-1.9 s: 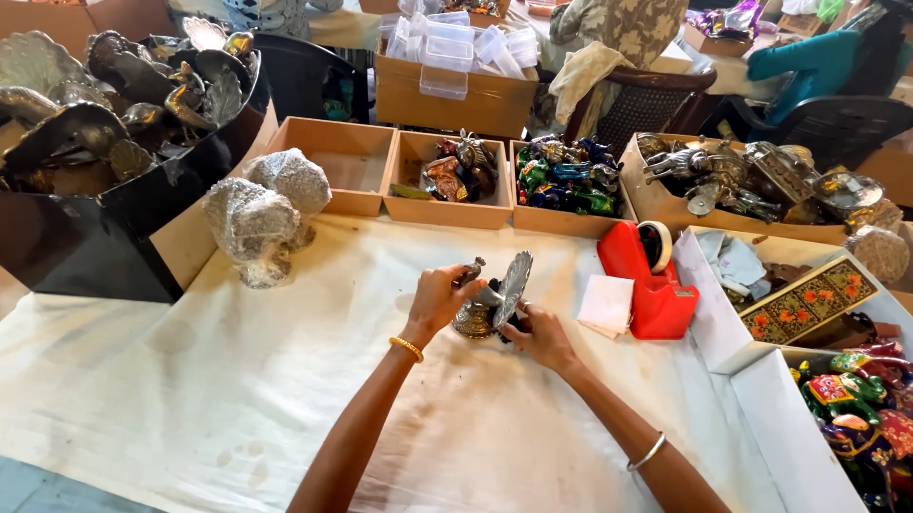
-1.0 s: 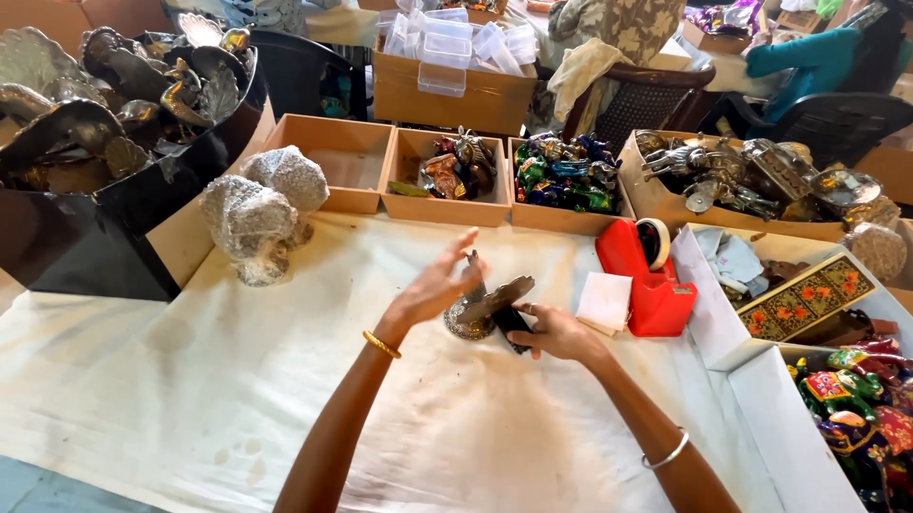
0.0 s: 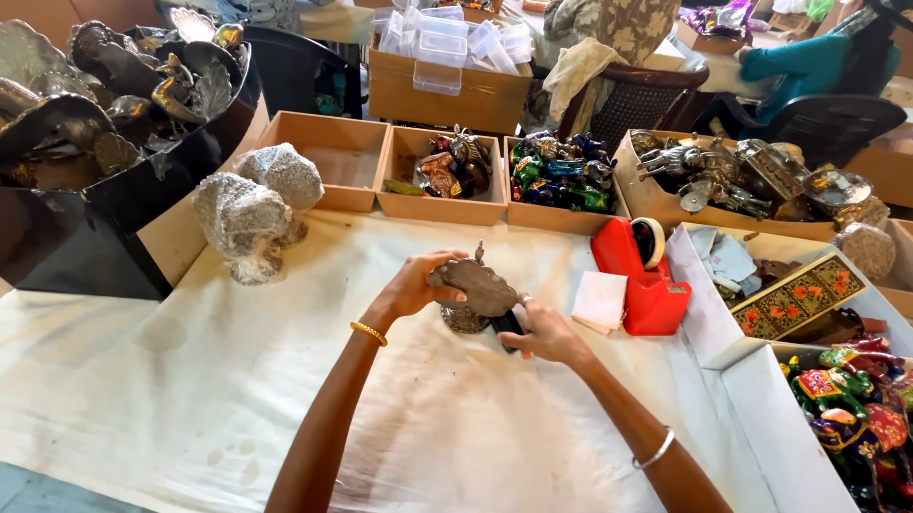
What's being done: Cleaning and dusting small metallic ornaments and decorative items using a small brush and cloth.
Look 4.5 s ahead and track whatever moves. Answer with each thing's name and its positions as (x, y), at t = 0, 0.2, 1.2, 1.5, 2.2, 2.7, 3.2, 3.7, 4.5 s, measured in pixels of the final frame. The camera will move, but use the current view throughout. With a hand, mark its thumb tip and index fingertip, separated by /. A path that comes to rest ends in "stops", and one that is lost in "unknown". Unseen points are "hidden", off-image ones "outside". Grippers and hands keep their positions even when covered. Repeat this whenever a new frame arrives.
silver metal peacock figurine: (474, 289) (484, 293) (478, 294) (485, 305) (461, 273) (467, 273) (497, 264) (493, 275) (496, 301)
small black brush: (506, 329) (506, 328) (511, 318) (511, 307) (513, 318) (518, 311) (507, 322) (501, 328) (509, 301)
left hand: (463, 297)/(463, 263) (469, 300)/(486, 261) (506, 258)/(495, 252) (509, 246)/(497, 243) (517, 265)/(507, 267) (524, 276)/(527, 265) (507, 280)/(508, 256) (479, 276)/(489, 263) (490, 269)/(485, 262)
right hand: (503, 342)/(514, 303) (494, 325)/(507, 298) (510, 338)/(507, 302) (508, 317)/(512, 279) (508, 332)/(509, 292) (503, 323)/(518, 298) (503, 347)/(509, 312) (501, 351)/(513, 312) (510, 332)/(517, 302)

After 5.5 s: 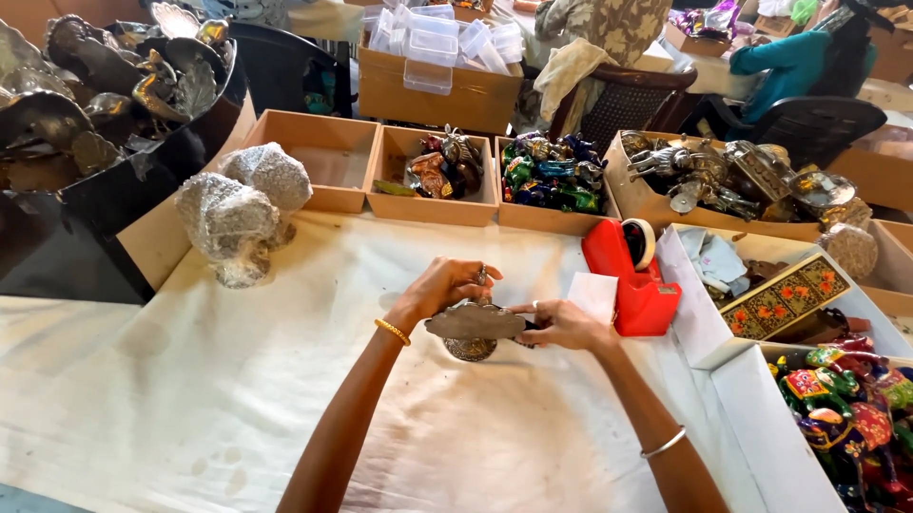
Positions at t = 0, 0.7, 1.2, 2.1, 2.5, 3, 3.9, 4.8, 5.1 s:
silver metal peacock figurine: (475, 321) (488, 315) (502, 285) (490, 267) (474, 261) (459, 276) (468, 301) (486, 302) (491, 287)
small black brush: (529, 328) (521, 324) (515, 322) (497, 327) (497, 312) (496, 323) (498, 327) (501, 336) (497, 320)
left hand: (485, 290)/(493, 281) (490, 284)/(489, 272) (493, 271)/(475, 266) (508, 294)/(492, 285) (491, 295)/(496, 249) (504, 303)/(497, 282) (435, 297)/(473, 266) (479, 305)/(466, 276) (496, 295)/(477, 279)
right hand: (522, 342)/(507, 314) (503, 330)/(504, 314) (503, 326)/(519, 324) (487, 347)/(503, 333) (490, 325)/(501, 300) (489, 330)/(502, 319) (494, 347)/(506, 328) (488, 344)/(506, 349) (490, 334)/(505, 320)

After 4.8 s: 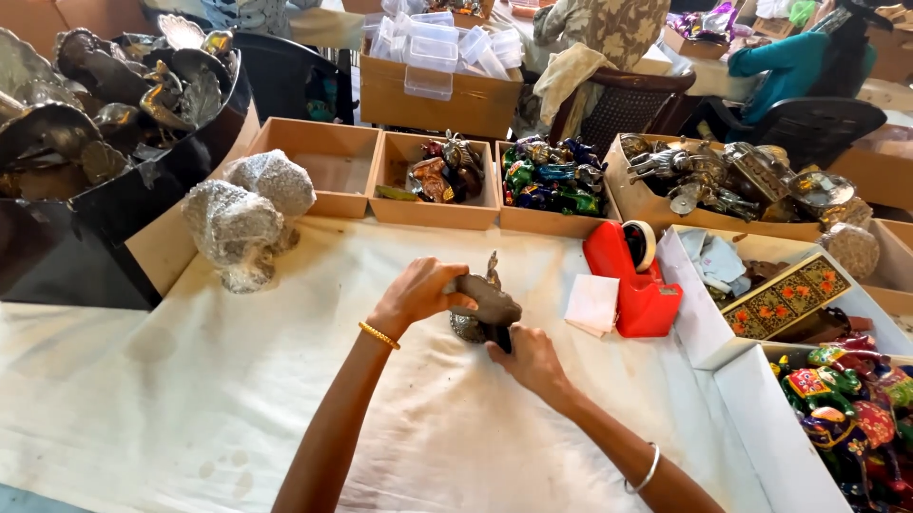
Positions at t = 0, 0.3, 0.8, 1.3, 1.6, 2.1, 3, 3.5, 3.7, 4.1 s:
silver metal peacock figurine: (484, 302) (489, 288) (487, 279) (444, 260) (443, 269) (442, 269) (447, 275) (439, 269) (442, 272) (432, 267)
small black brush: (499, 336) (493, 320) (489, 328) (524, 295) (504, 299) (506, 298) (513, 297) (497, 310) (503, 306) (489, 315)
left hand: (476, 306)/(464, 277) (494, 295)/(475, 279) (494, 286)/(474, 291) (423, 251)/(427, 249) (419, 258)/(425, 256) (412, 261)/(422, 258) (415, 263)/(429, 261) (408, 261)/(421, 256) (416, 263)/(429, 259) (405, 261)/(415, 254)
right hand: (487, 344)/(505, 349) (488, 335)/(504, 320) (487, 349)/(506, 317) (517, 311)/(533, 297) (497, 320)/(513, 296) (498, 319)/(513, 297) (500, 316)/(516, 306) (496, 327)/(508, 311) (492, 331)/(505, 316) (489, 332)/(501, 314)

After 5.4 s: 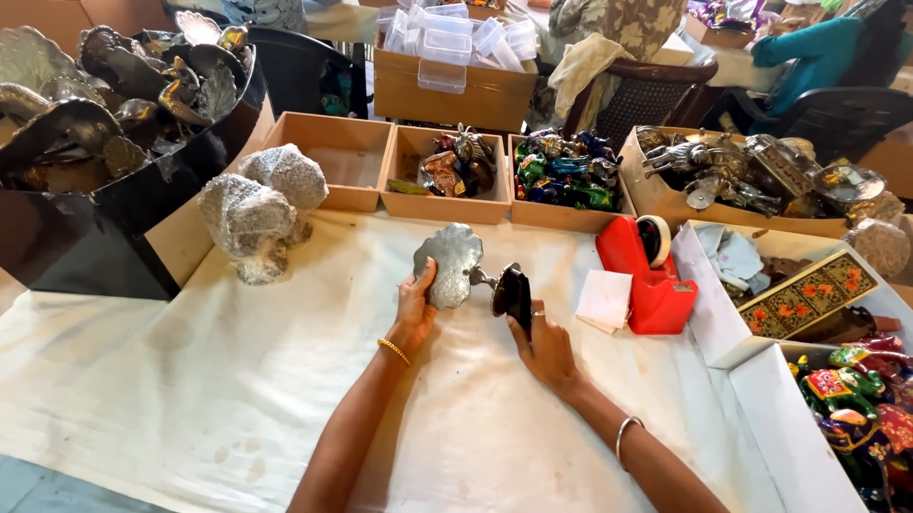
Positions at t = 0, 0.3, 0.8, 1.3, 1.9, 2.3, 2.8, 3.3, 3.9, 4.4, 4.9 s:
silver metal peacock figurine: (458, 269) (459, 267) (498, 288) (497, 296) (485, 306) (485, 307) (492, 305) (477, 299) (496, 296) (487, 293) (488, 301)
small black brush: (518, 301) (565, 272) (553, 274) stops
folded white cloth: (603, 299) (603, 299) (596, 292) (603, 258) (509, 277) (513, 270) (530, 264) (512, 268) (523, 275) (514, 246) (503, 264)
left hand: (427, 257)/(440, 253) (430, 256)/(439, 248) (506, 285)/(495, 270) (504, 311)/(489, 291) (473, 319)/(485, 295) (475, 309)/(485, 293) (487, 315)/(490, 289) (483, 308)/(473, 287) (514, 341)/(483, 279) (460, 288)/(497, 284) (469, 285)/(504, 305)
right hand: (511, 318)/(527, 308) (544, 294)/(562, 286) (573, 292)/(596, 277) (590, 274)/(602, 240) (502, 285)/(498, 263) (516, 293)/(523, 262) (525, 287)/(540, 249) (498, 318)/(523, 268) (532, 277)/(525, 258) (504, 276)/(502, 240) (516, 278)/(503, 247)

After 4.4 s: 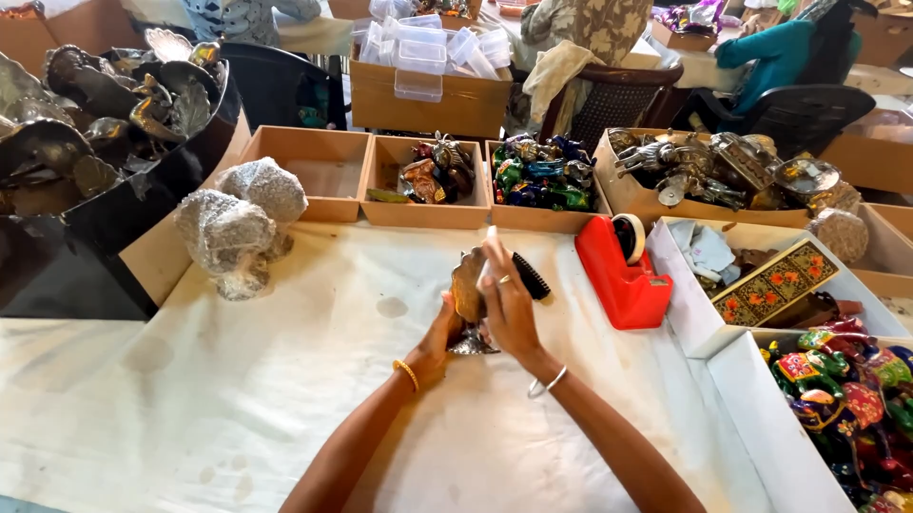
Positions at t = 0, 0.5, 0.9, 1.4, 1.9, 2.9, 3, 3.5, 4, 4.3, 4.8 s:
silver metal peacock figurine: (469, 296) (471, 304) (477, 311) (475, 327) (496, 290) (449, 279) (449, 281) (462, 286) (466, 280) (466, 283) (475, 299)
folded white cloth: (491, 249) (482, 267) (483, 265) (465, 278) (438, 308) (495, 284) (505, 268) (475, 282) (444, 302) (455, 305) (506, 267)
left hand: (443, 293)/(480, 287) (452, 290)/(487, 308) (480, 311)/(489, 316) (476, 306)/(483, 288) (472, 314)/(481, 316) (447, 286)/(458, 290) (445, 287)/(459, 289) (461, 297)/(472, 298) (462, 294)/(473, 291) (461, 296)/(473, 291) (474, 307)/(479, 307)
right hand: (484, 279)/(481, 244) (496, 281)/(482, 250) (502, 282)/(476, 257) (491, 309)/(465, 292) (452, 330)/(429, 321) (506, 292)/(502, 277) (525, 273)/(527, 262) (482, 316)/(467, 301) (465, 316)/(458, 298) (469, 319)/(457, 310) (515, 283)/(505, 257)

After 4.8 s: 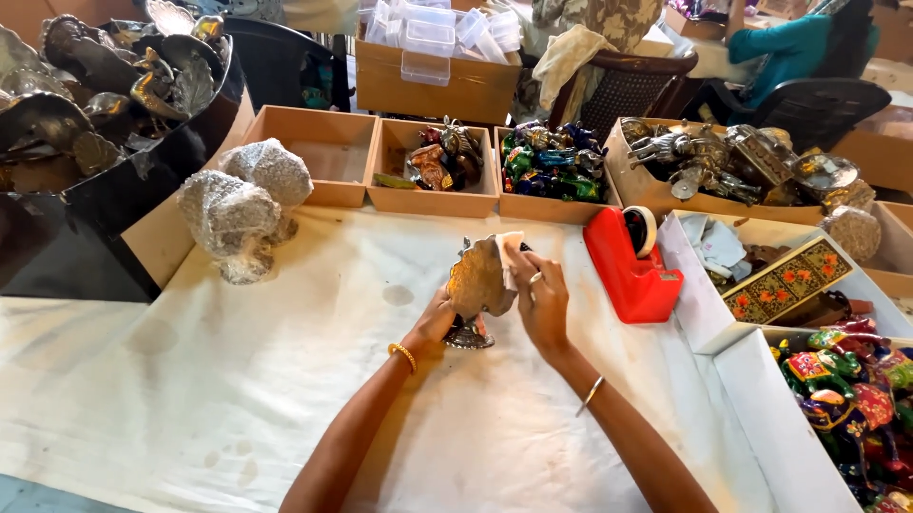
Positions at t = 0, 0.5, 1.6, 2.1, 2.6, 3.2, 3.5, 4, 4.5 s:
silver metal peacock figurine: (476, 288) (471, 292) (465, 277) (468, 282) (488, 271) (480, 285) (468, 283) (465, 283) (486, 280)
folded white cloth: (509, 256) (499, 255) (500, 257) (502, 259) (455, 301) (517, 255) (487, 271) (494, 268) (455, 304)
right hand: (518, 273)/(509, 246) (514, 276)/(499, 247) (506, 281)/(497, 261) (508, 283)/(501, 270) (459, 333)/(438, 322) (523, 285)/(513, 249) (507, 298)/(476, 278) (506, 290)/(492, 259) (465, 330)/(445, 320)

